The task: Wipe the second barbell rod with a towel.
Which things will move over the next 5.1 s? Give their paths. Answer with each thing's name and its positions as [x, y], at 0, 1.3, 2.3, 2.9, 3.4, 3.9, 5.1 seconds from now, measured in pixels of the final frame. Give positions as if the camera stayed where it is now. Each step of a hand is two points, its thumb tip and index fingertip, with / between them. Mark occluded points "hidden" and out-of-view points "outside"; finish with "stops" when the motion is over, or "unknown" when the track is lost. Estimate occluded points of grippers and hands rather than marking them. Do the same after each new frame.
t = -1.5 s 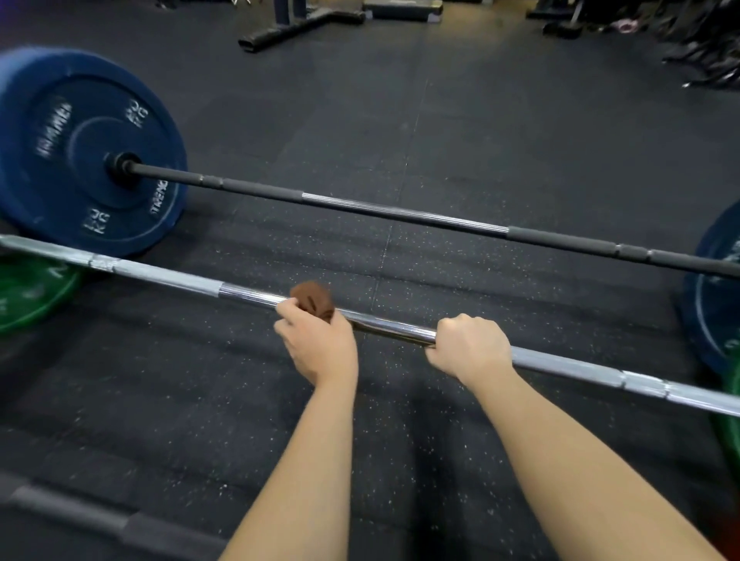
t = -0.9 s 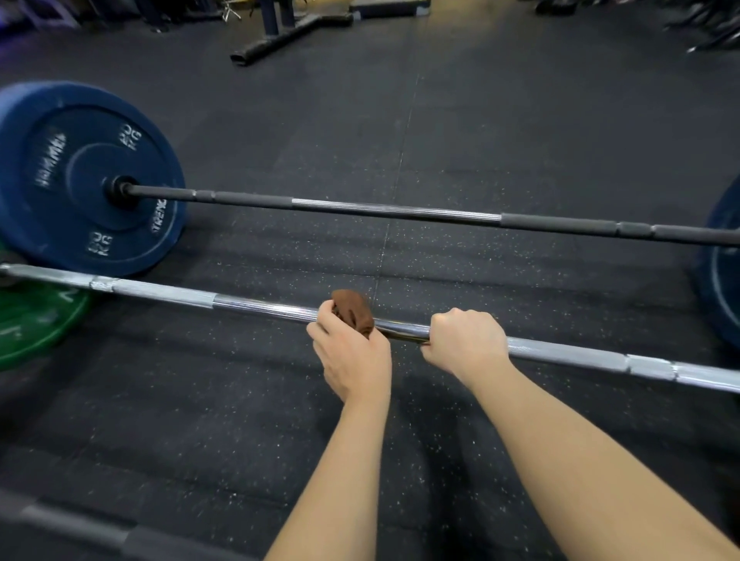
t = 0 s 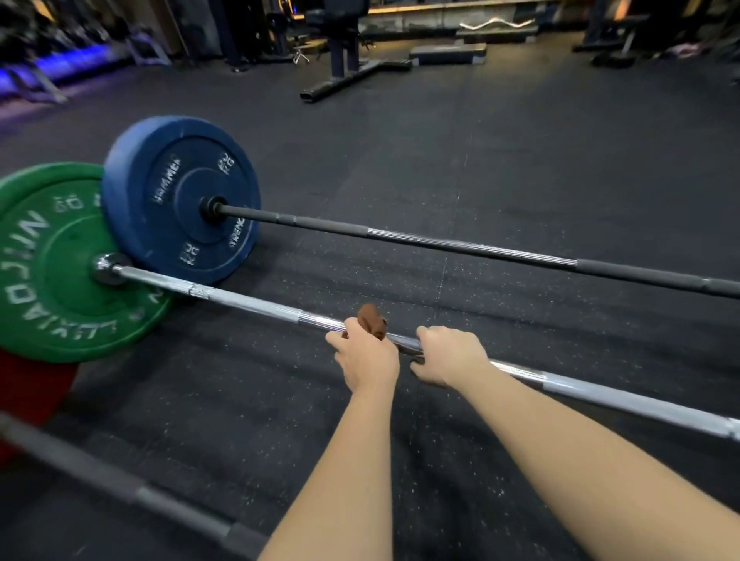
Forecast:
brown towel: [371, 320] [363, 319] [314, 314] [289, 309] [312, 314] [274, 306] [280, 307]
left hand: [375, 339]/[364, 331] [351, 336]/[346, 318] [318, 330]/[302, 317] [294, 320]/[280, 308] [318, 333]/[300, 314] [284, 318]/[266, 307] [288, 321]/[268, 309]
right hand: [412, 360]/[425, 346] [416, 353]/[432, 358] [365, 339]/[376, 340] stops

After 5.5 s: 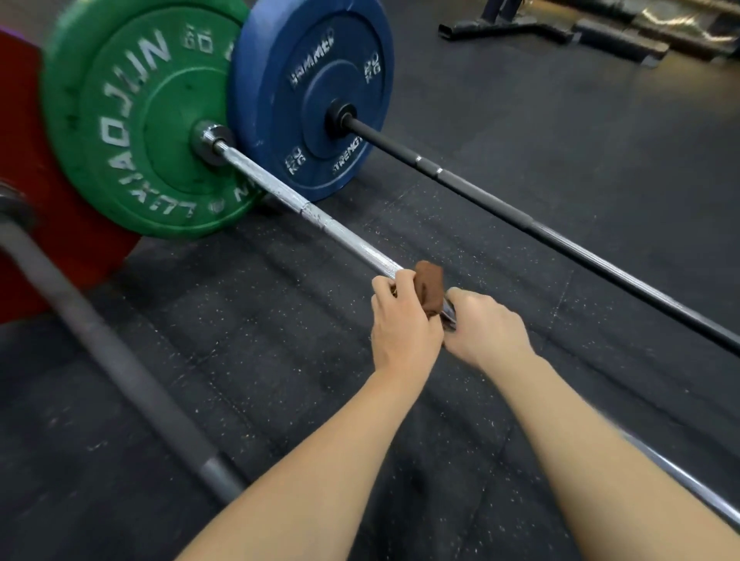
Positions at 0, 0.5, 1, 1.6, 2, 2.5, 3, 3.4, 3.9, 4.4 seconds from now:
brown towel: [429, 287] [374, 238] [379, 243] [372, 247] [316, 221] [335, 228] [318, 216] [306, 212] [265, 179] [271, 188]
left hand: [429, 310]/[414, 281] [382, 240]/[358, 236] [406, 250]/[370, 216] [388, 240]/[359, 239] [323, 210]/[306, 218] [343, 217]/[324, 224] [329, 208]/[304, 212] [317, 201]/[295, 207] [276, 167]/[258, 178] [280, 176]/[262, 185]
right hand: [444, 323]/[454, 320] [436, 311]/[454, 317] [439, 311]/[458, 319] [400, 288]/[412, 290] [395, 284]/[410, 287] [398, 282]/[411, 290] [397, 282]/[410, 291] [405, 288]/[409, 291] stops

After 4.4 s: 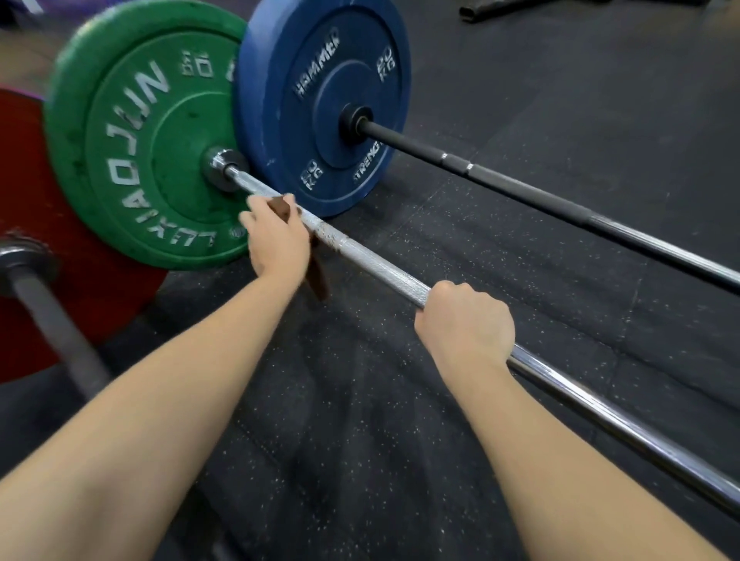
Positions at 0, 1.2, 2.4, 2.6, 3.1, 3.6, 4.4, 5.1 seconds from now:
brown towel: [281, 211] [308, 244] [227, 170] [274, 226] [230, 170] [283, 232] [274, 245] [291, 183]
left hand: [288, 197]/[272, 209] [285, 195]/[270, 207] [229, 159]/[211, 168] [247, 173]/[233, 182] [236, 161]/[218, 169] [256, 178]/[245, 187] [260, 199]/[255, 200] [310, 180]/[284, 185]

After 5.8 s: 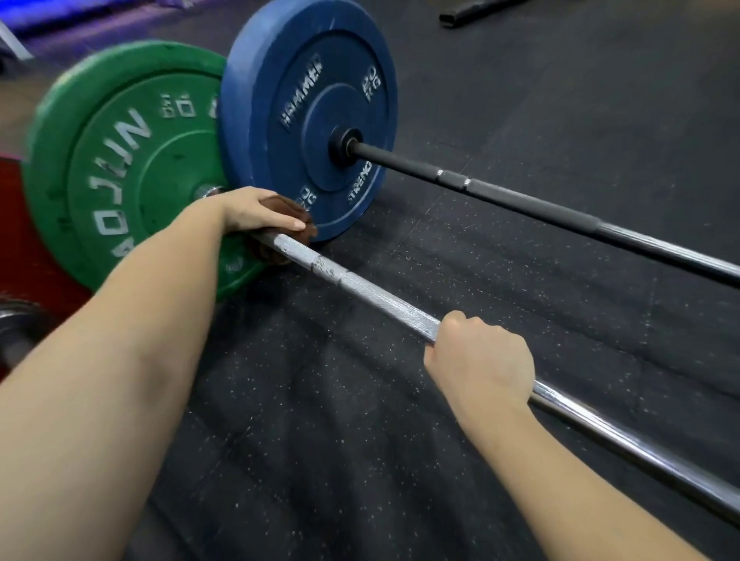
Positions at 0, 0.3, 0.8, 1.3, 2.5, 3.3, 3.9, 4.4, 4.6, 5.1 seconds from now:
brown towel: [289, 216] [272, 204] [281, 224] [293, 226] [294, 233] [320, 252] [335, 258] [376, 273] [359, 277] [367, 271]
left hand: [302, 230]/[297, 221] [271, 203]/[254, 195] [300, 205]/[284, 217] [306, 218]/[298, 213] [310, 221]/[294, 217] [331, 221]/[318, 232] [344, 227]/[329, 239] [372, 240]/[363, 253] [371, 241]/[351, 253] [361, 233]/[357, 247]

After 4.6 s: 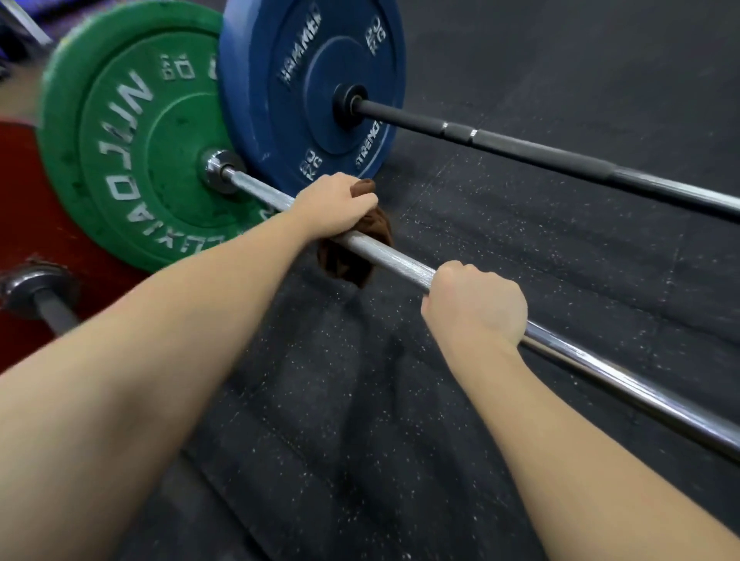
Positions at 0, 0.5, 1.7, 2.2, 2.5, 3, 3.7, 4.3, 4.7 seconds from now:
brown towel: [361, 235] [368, 229] [449, 269] [475, 281] [452, 273] [518, 303] [513, 306] [516, 303] [622, 363]
left hand: [371, 197]/[352, 210] [361, 189]/[358, 205] [451, 233]/[441, 250] [475, 236]/[463, 258] [455, 236]/[445, 249] [513, 258]/[500, 272] [516, 254]/[507, 274] [527, 263]/[515, 274] [622, 310]/[592, 319]
right hand: [445, 289]/[453, 291] [448, 288]/[453, 288] [521, 336]/[529, 338] [542, 354]/[571, 354] [578, 361]/[591, 369] [578, 356]/[592, 360] [672, 420]/[688, 429] [682, 424]/[694, 433] [668, 413]/[688, 422]

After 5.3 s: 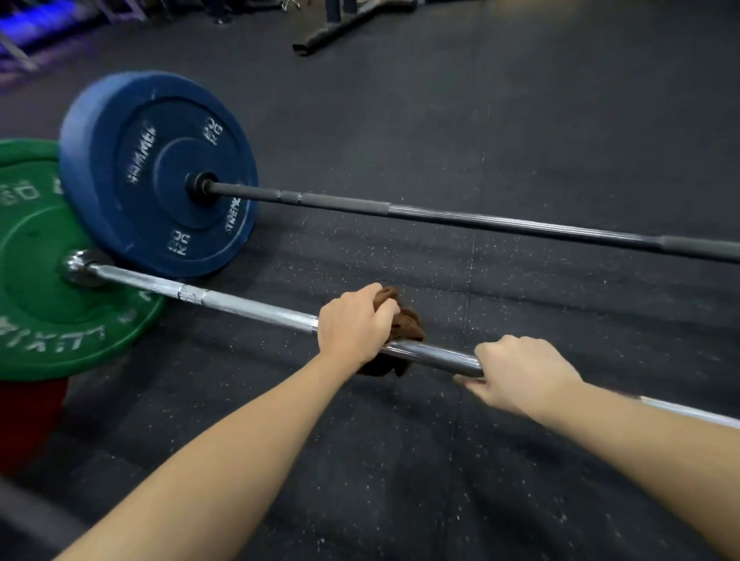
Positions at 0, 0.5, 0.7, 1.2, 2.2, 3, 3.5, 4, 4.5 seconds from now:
brown towel: [399, 329] [392, 333] [391, 337] [375, 343] [419, 371] [443, 378] [537, 399] [529, 383] [656, 425]
left hand: [389, 299]/[381, 311] [392, 299]/[384, 308] [392, 302]/[380, 314] [377, 300]/[371, 313] [434, 310]/[417, 316] [458, 315]/[432, 320] [554, 337]/[521, 338] [555, 338]/[520, 346] [681, 366]/[638, 367]
right hand: [461, 374]/[488, 368] [476, 371]/[484, 363] [483, 385]/[495, 364] [552, 400]/[580, 411] [557, 394]/[576, 400] [551, 390]/[569, 392] [554, 402]/[572, 390] [712, 436]/[727, 440] [702, 428]/[725, 432]

